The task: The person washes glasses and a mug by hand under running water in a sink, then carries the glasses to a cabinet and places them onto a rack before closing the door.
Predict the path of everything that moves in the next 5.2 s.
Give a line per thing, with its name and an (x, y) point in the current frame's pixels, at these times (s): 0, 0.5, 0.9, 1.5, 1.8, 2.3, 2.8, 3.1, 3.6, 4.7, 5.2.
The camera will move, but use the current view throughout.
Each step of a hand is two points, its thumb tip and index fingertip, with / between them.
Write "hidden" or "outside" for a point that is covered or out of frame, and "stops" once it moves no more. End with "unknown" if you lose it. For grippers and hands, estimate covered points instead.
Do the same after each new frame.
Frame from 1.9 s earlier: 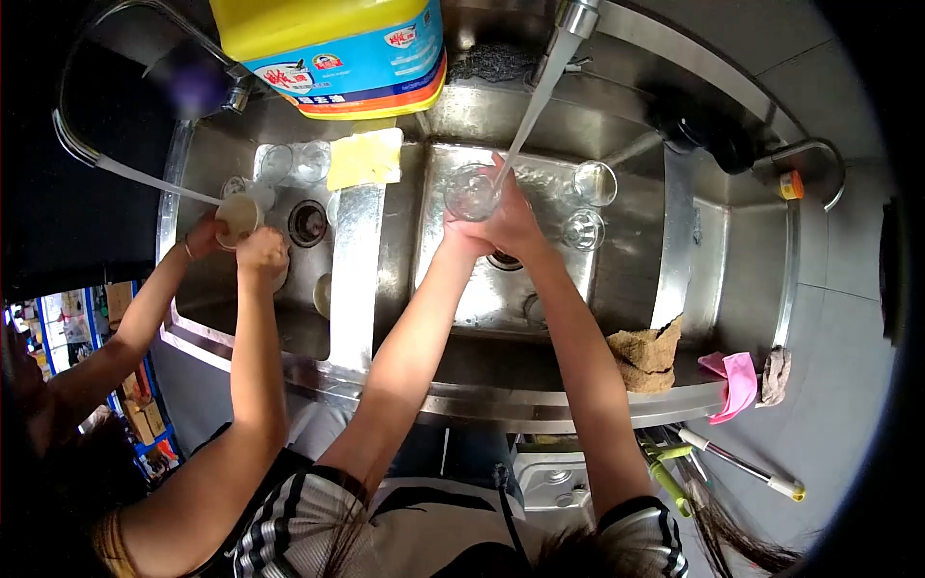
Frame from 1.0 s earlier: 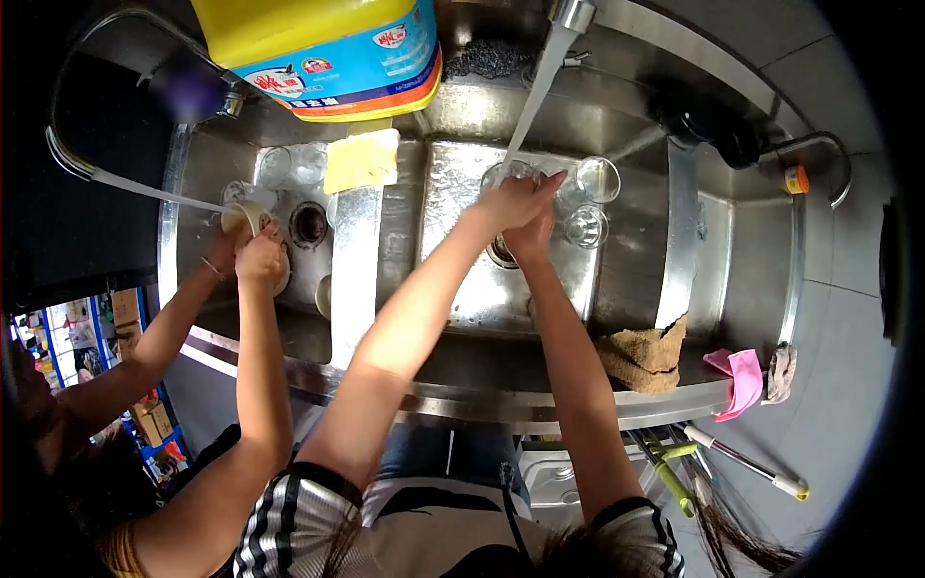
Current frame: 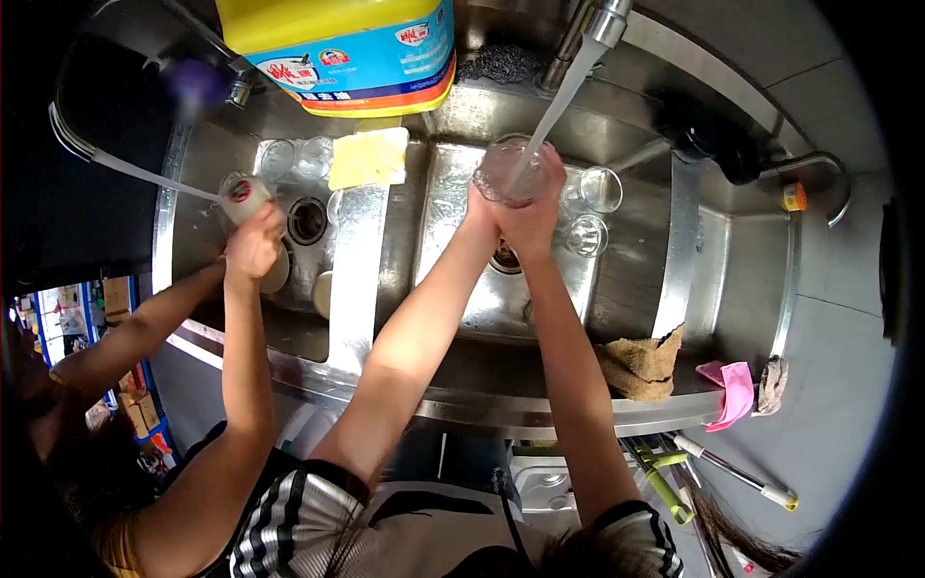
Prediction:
clear faceted glass: (512, 172) (496, 171) (499, 184) (505, 245) (503, 271) (501, 271) (485, 284) (498, 308) (496, 311) (491, 323) (562, 269)
clear faceted glass: (585, 236) (585, 236) (585, 236) (585, 236) (585, 236) (564, 243) (568, 257) (577, 277) (537, 307) (529, 329) (584, 275)
left hand: (429, 165)/(446, 162) (470, 164)/(498, 158) (461, 168)/(479, 174) (498, 248)/(495, 266) (488, 264)/(504, 265) (503, 305)/(495, 299) (489, 324)/(462, 290) (501, 347)/(483, 292) (502, 350)/(490, 288) (490, 349)/(491, 288) (507, 312)/(501, 261)
right hand: (485, 188)/(548, 150) (468, 190)/(517, 150) (493, 178)/(499, 169) (520, 221)/(502, 225) (558, 239)/(542, 247) (571, 258)/(561, 259) (583, 275)/(572, 262) (599, 289)/(585, 269) (556, 300)/(558, 301) (539, 326)/(528, 307) (586, 289)/(583, 272)

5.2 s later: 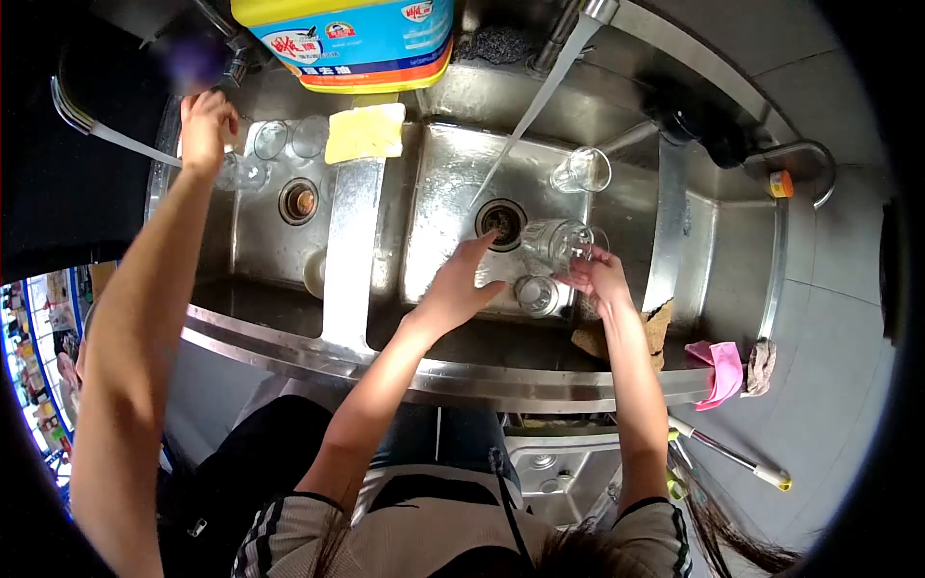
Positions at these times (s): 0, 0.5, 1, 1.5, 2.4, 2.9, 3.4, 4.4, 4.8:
clear faceted glass: (554, 243) (573, 222) stops
clear faceted glass: (575, 249) (580, 222) stops
clear faceted glass: (536, 295) (536, 295) (533, 293) (485, 193) (469, 167) (499, 174) (502, 180) (452, 175) (458, 170)
left hand: (502, 283)/(496, 233) (464, 285)/(465, 265) (468, 285)/(465, 268) (459, 192)/(458, 201) (449, 153)/(477, 157) (480, 157)/(492, 158) (503, 146)/(509, 151) (480, 176)/(449, 161) (484, 173)/(457, 153)
right hand: (577, 263)/(573, 247) (579, 230)/(581, 228) (545, 286)/(555, 271) (498, 207)/(499, 191) (471, 161)/(480, 155) (517, 170)/(506, 165) (521, 176)/(513, 159) (509, 196)/(505, 187) (505, 208)/(502, 189)

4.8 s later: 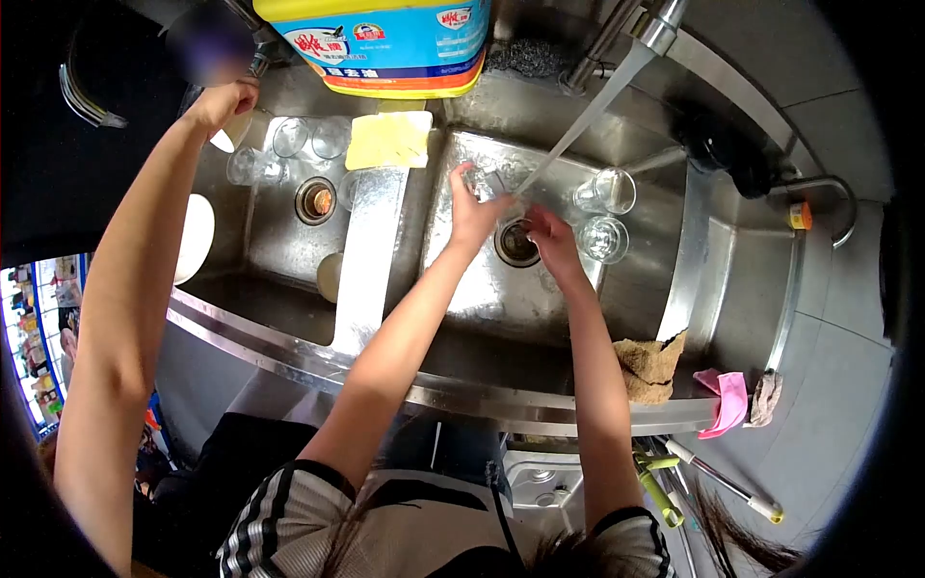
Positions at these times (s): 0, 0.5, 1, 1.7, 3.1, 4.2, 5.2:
clear faceted glass: (484, 188) (502, 194) (530, 195) (530, 193) (518, 206) (522, 209) (526, 192)
left hand: (510, 190)/(483, 167) (467, 167)/(485, 170) (529, 212)/(531, 186) (506, 197)/(503, 184) (209, 160)/(209, 153) (518, 181)/(518, 186) (503, 174)/(506, 186)
right hand: (527, 226)/(526, 206) (513, 189)/(529, 186) (541, 198)/(547, 204) (531, 202)/(528, 207) (508, 206)/(525, 196) (514, 197)/(529, 179) (531, 168)/(535, 171)

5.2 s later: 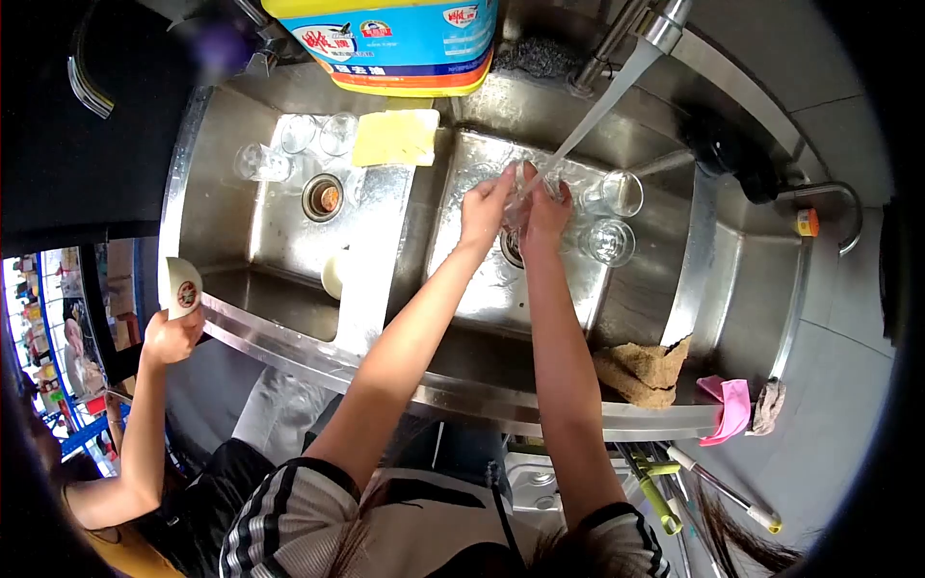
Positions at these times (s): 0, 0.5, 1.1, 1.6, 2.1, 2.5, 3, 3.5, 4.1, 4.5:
clear faceted glass: (532, 192) (493, 204) (497, 218) (503, 200) (545, 199) (525, 187) (522, 191) (513, 195) (507, 193) (536, 189)
left hand: (509, 173)/(513, 185) (467, 198)/(473, 194) (463, 269)/(472, 265) (465, 246)/(466, 238) (529, 212)/(530, 207) (502, 165)/(518, 173) (498, 170)/(526, 171) (489, 173)/(501, 183) (488, 168)/(507, 169) (503, 187)/(511, 189)
right hand: (538, 168)/(541, 172) (512, 163)/(492, 170) (524, 179)/(503, 181) (473, 218)/(519, 173) (507, 207)/(559, 176) (496, 199)/(554, 167) (517, 189)/(520, 182) (490, 189)/(491, 199) (526, 183)/(518, 182) (514, 206)/(560, 173)

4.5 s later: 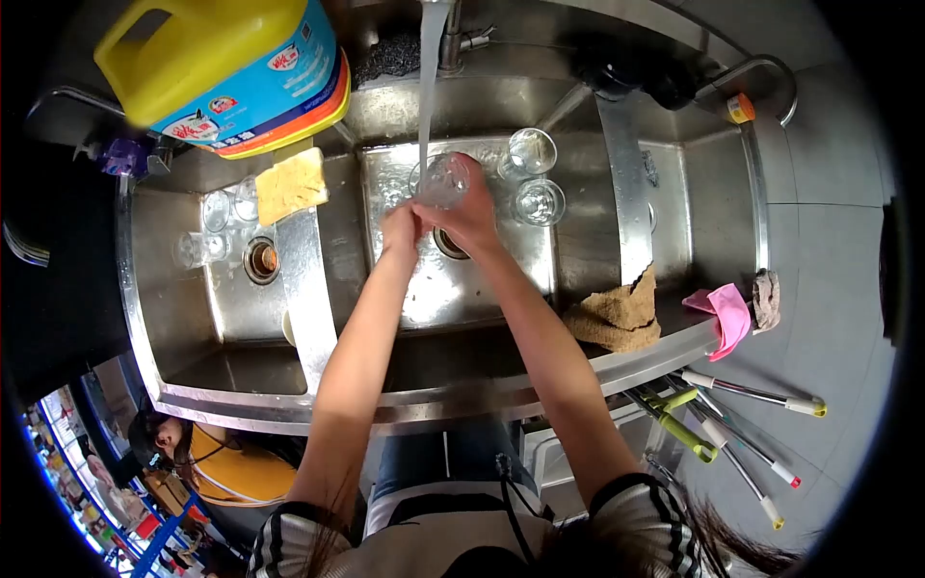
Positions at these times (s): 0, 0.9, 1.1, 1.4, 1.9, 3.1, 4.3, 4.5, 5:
clear faceted glass: (439, 182) (425, 181) (415, 185) (432, 182) (474, 193) (428, 197) (411, 256) (410, 266) (420, 273)
metal faucet handle: (478, 38) (478, 38) (478, 38) (478, 38) hidden hidden (510, 33) (510, 33) (492, 36)
left hand: (409, 191)/(419, 190) (390, 173)/(413, 171) (392, 180)/(413, 168) (403, 172)/(428, 157) (438, 164)/(449, 161) (407, 187)/(430, 176) (379, 248)/(410, 234) (375, 256)/(408, 243) (376, 252)/(384, 256)
right hand: (419, 207)/(456, 157) (403, 203)/(443, 161) (398, 211)/(430, 161) (442, 186)/(457, 165) (478, 202)/(470, 189) (470, 166)/(465, 185) (482, 16)/(485, 22) (476, 12)/(487, 15) (491, 239)/(479, 245)

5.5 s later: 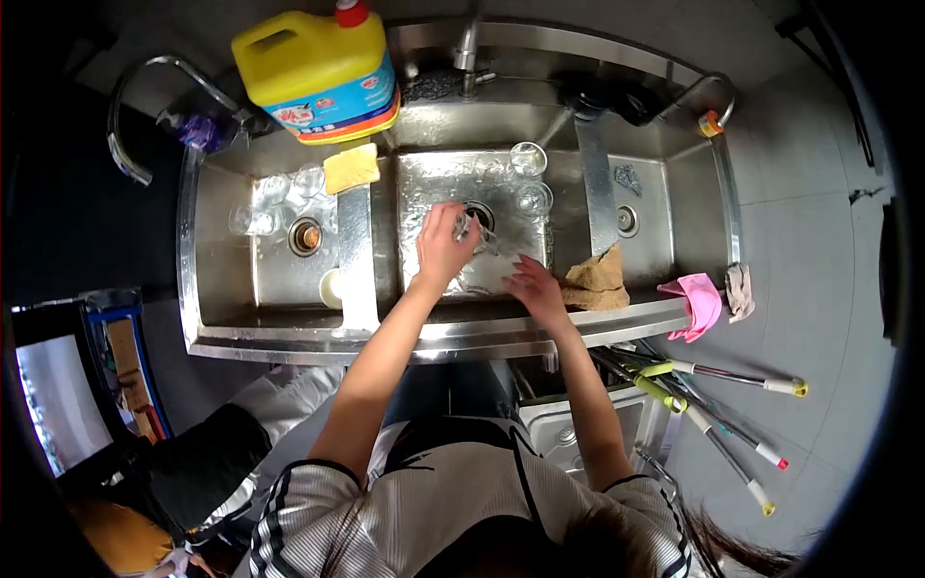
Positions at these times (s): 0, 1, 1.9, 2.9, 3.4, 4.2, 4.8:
clear faceted glass: (530, 199) (530, 199) (499, 188) (444, 206) (436, 220) (420, 290) (422, 295)
clear faceted glass: (535, 199) (535, 199) (498, 209) (451, 230) (433, 240) (416, 313) (422, 319)
clear faceted glass: (476, 236) (550, 287) (542, 262) (519, 231) (528, 243) (523, 240) (526, 217)
left hand: (473, 219)/(463, 209) (523, 200)/(509, 201) (473, 210)/(478, 183) (425, 240)/(414, 217) (430, 242)/(431, 235) (413, 314)/(414, 303) (414, 318)/(409, 300)
right hand: (508, 284)/(520, 257) (535, 296)/(548, 284) (551, 259)/(539, 262) (529, 205)/(511, 229) (544, 237)/(522, 246) (528, 216)/(512, 233) (535, 205)/(519, 210)

